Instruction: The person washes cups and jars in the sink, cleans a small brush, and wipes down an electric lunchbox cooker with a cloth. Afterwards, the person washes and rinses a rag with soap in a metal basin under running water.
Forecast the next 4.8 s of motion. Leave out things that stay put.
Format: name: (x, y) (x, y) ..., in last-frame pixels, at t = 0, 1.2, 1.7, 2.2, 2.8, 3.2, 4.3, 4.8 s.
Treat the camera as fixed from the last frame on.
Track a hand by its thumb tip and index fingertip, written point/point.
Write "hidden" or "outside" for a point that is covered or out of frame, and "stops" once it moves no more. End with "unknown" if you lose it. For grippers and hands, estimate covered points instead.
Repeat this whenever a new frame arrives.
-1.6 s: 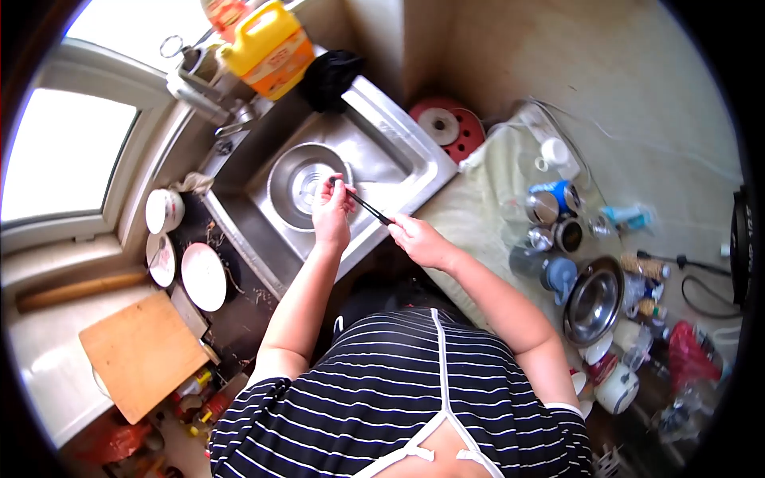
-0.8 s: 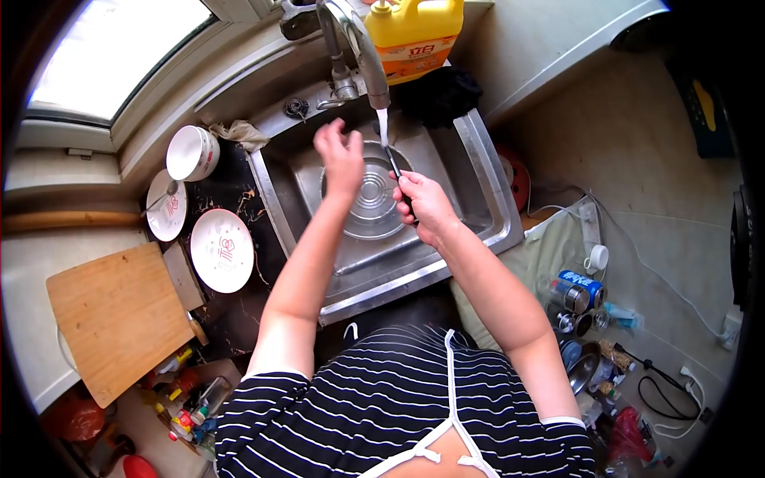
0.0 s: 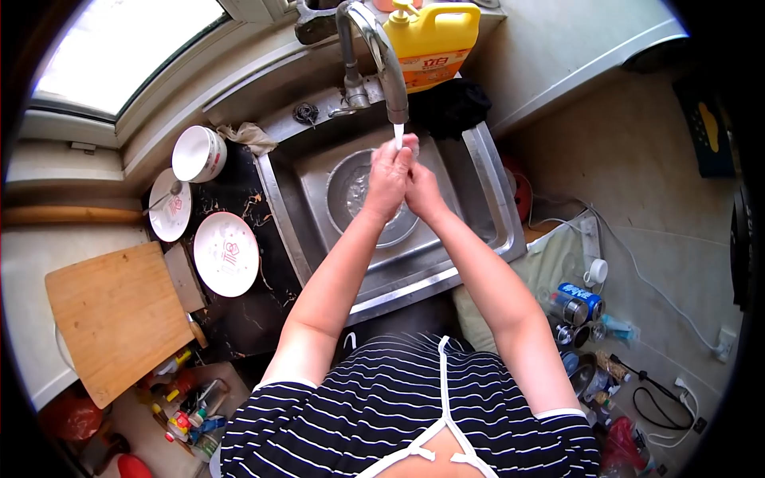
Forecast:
black toothbrush: hidden (376, 145) (355, 132) outside (290, 4) (290, 4) outside outside
left hand: (406, 149)/(410, 142) (368, 154)/(366, 139) (348, 140)/(343, 132) outside (340, 58)/(327, 41) (276, 33)/(269, 3) outside outside
right hand: (399, 165)/(396, 160) (373, 153)/(368, 139) (357, 155)/(357, 136) (365, 201)/(368, 197) (383, 181)/(383, 178) (358, 196)/(357, 185) (400, 226)/(398, 223) (411, 230)/(409, 227)

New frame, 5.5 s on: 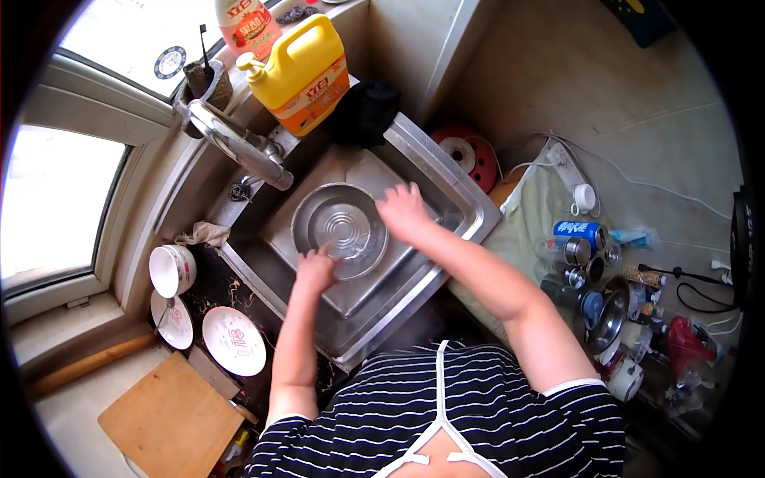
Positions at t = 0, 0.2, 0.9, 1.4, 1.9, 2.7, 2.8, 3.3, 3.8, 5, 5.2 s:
black cloth: (363, 114) (363, 114) (377, 106) (380, 107) (373, 129) (384, 124) (383, 123) (378, 128) (373, 178) (359, 215) (371, 218)
left hand: (339, 261)/(333, 242) (353, 264)/(345, 246) (361, 245)/(353, 226) (367, 139)/(352, 120) (308, 136)/(310, 136) (291, 152)/(301, 150) (292, 155)/(302, 152) (303, 164)/(332, 151) (330, 161)/(365, 142) (326, 200)/(332, 199) (329, 199)/(348, 189)
right hand: (370, 223)/(372, 208) (365, 156)/(368, 135) (406, 81)/(411, 74) (396, 97)/(392, 82) (454, 79)/(444, 60) (458, 37)/(446, 44) (455, 43)/(437, 48) (470, 44)/(455, 32) (429, 222)/(430, 172) (397, 243)/(393, 178) (385, 242)/(375, 192)

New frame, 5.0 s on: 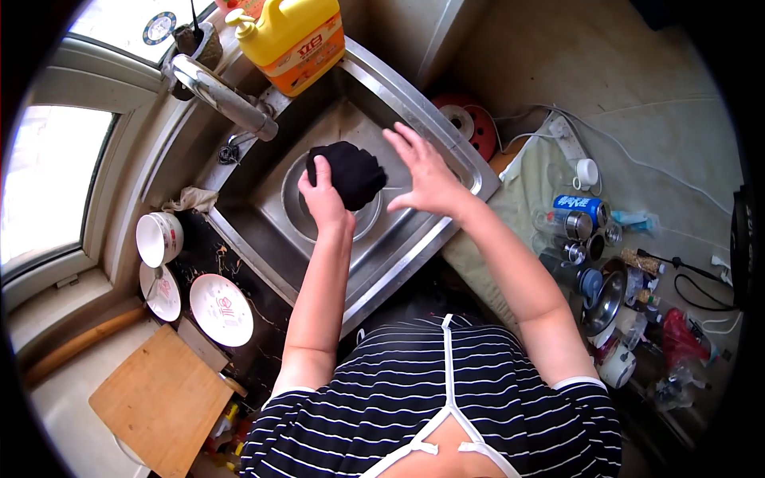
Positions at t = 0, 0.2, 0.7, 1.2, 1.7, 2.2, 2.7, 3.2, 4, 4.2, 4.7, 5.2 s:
black cloth: (350, 173) (363, 175) (378, 163) (376, 175) (427, 191) (407, 189) (396, 154) (439, 190) (416, 207) (411, 212) (400, 220) (504, 331)
left hand: (315, 156)/(323, 157) (318, 154)/(339, 145) (410, 220)/(362, 153) (400, 191)/(397, 167) (403, 199)/(445, 193) (437, 199)/(431, 195) (407, 174)/(390, 163) (405, 193)/(464, 183) (381, 180)/(390, 179) (364, 192)/(364, 179) (386, 238)/(392, 222) (490, 334)/(494, 323)
right hand: (390, 204)/(387, 133) (377, 201)/(368, 146) (372, 176)/(379, 138) (398, 189)/(396, 163) (493, 172)/(400, 129) (389, 182)/(399, 169) (385, 155)/(394, 149) (481, 156)/(398, 127) (366, 180)/(359, 170) (362, 175)/(359, 172) (418, 203)/(399, 146) (488, 325)/(476, 290)

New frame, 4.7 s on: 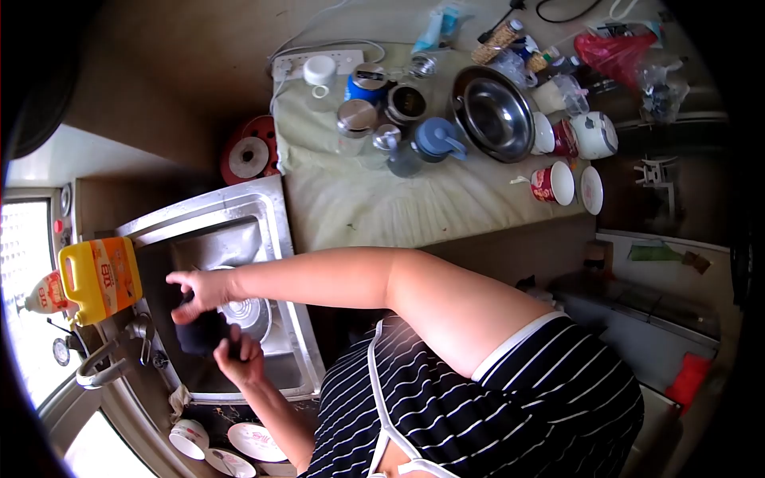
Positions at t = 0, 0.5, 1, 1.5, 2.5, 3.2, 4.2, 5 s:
black cloth: (204, 331) (272, 351) (210, 319) (257, 263) (512, 202) (550, 189) stops
red paper noodle cup: (552, 183) (552, 183) (552, 183) (552, 183) (552, 183) (624, 224) (597, 198) (587, 160)
left hand: (224, 339)/(224, 320) (302, 355)/(309, 334) (246, 294)/(247, 290) (294, 289)/(254, 278) (518, 218)/(529, 182) (550, 203)/(565, 177) (587, 196)/(582, 185) (583, 204)/(574, 204)
right hand: (181, 328)/(171, 284) (260, 370)/(234, 352) (226, 323)/(212, 310) (281, 311)/(255, 243) (555, 210)/(562, 196) (618, 234)/(618, 234) (593, 204)/(590, 205) (578, 164)/(576, 165)

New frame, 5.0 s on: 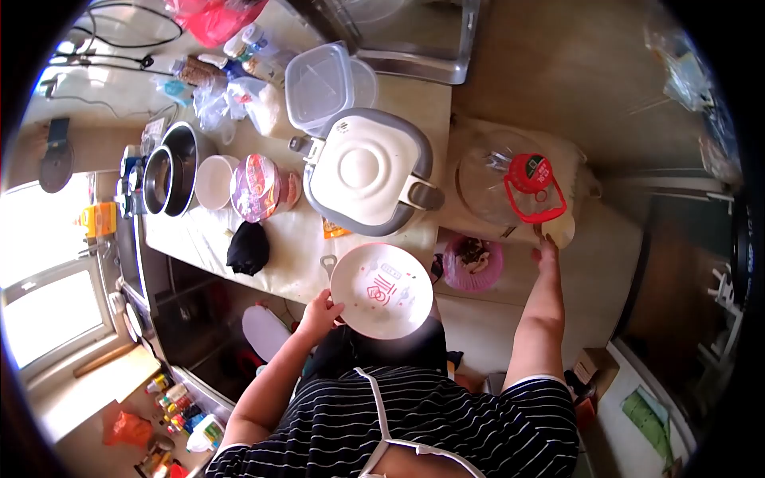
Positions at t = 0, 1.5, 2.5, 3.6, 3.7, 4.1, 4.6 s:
black cloth: (247, 247) (247, 247) (264, 246) (256, 244) (257, 242) (257, 260) (241, 256)
white plate with red pattern: (381, 290) (181, 277) (138, 324) (131, 318) stops
left hand: (342, 305)/(339, 296) (179, 312)/(179, 307) (129, 322)/(130, 318) (130, 300)/(130, 300) (134, 276)/(133, 274) (197, 250)/(194, 232) (227, 198)/(235, 191)
right hand: (541, 232)/(546, 232) (268, 254)/(275, 251) (259, 246)/(270, 235) (250, 250)/(261, 229) (252, 250)/(261, 229) (254, 264)/(261, 244) (236, 270)/(237, 248)

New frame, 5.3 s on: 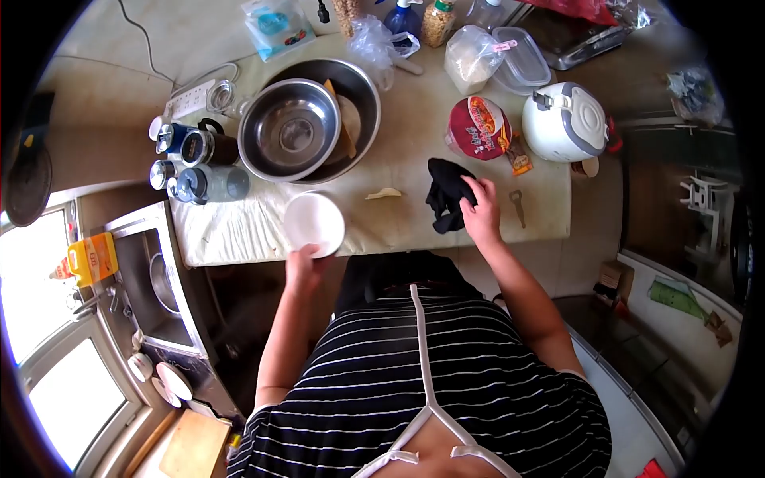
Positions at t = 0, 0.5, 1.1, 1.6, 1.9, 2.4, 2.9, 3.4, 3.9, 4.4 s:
black cloth: (449, 194) (439, 188) (454, 186) (454, 186) (454, 186) (454, 186) (454, 186) (454, 186) (444, 187) (483, 216)
stack of white bowls: (313, 225) (260, 225) stops
orange snack packet: (518, 155) (518, 155) (520, 161) (539, 191) stops
white and grey electric lunchbox cooker: (564, 122) (564, 122) (564, 122) (564, 122) (571, 122) (570, 131) (556, 131) (541, 126) stops
sealed red instant noodle bowl: (478, 128) (478, 128) (478, 128) (478, 128) (478, 128) (478, 128) (473, 128) (437, 101) (467, 100) (467, 100)
left hand: (317, 245)/(315, 231) (269, 243)/(266, 235) (323, 237)/(323, 232) (508, 195)/(499, 156) (581, 136)/(537, 116) (577, 151)/(535, 124) (481, 150)/(449, 135) (427, 124)/(406, 113) (569, 260)/(582, 236) (577, 302)/(581, 283)
right hand: (462, 200)/(462, 177) (443, 199)/(451, 176) (514, 177)/(532, 168) (586, 171)/(581, 173) (615, 142)/(587, 133) (599, 150)/(575, 144) (591, 145)/(568, 140) (557, 161)/(540, 156) (456, 216)/(458, 182) (502, 214)/(497, 196)

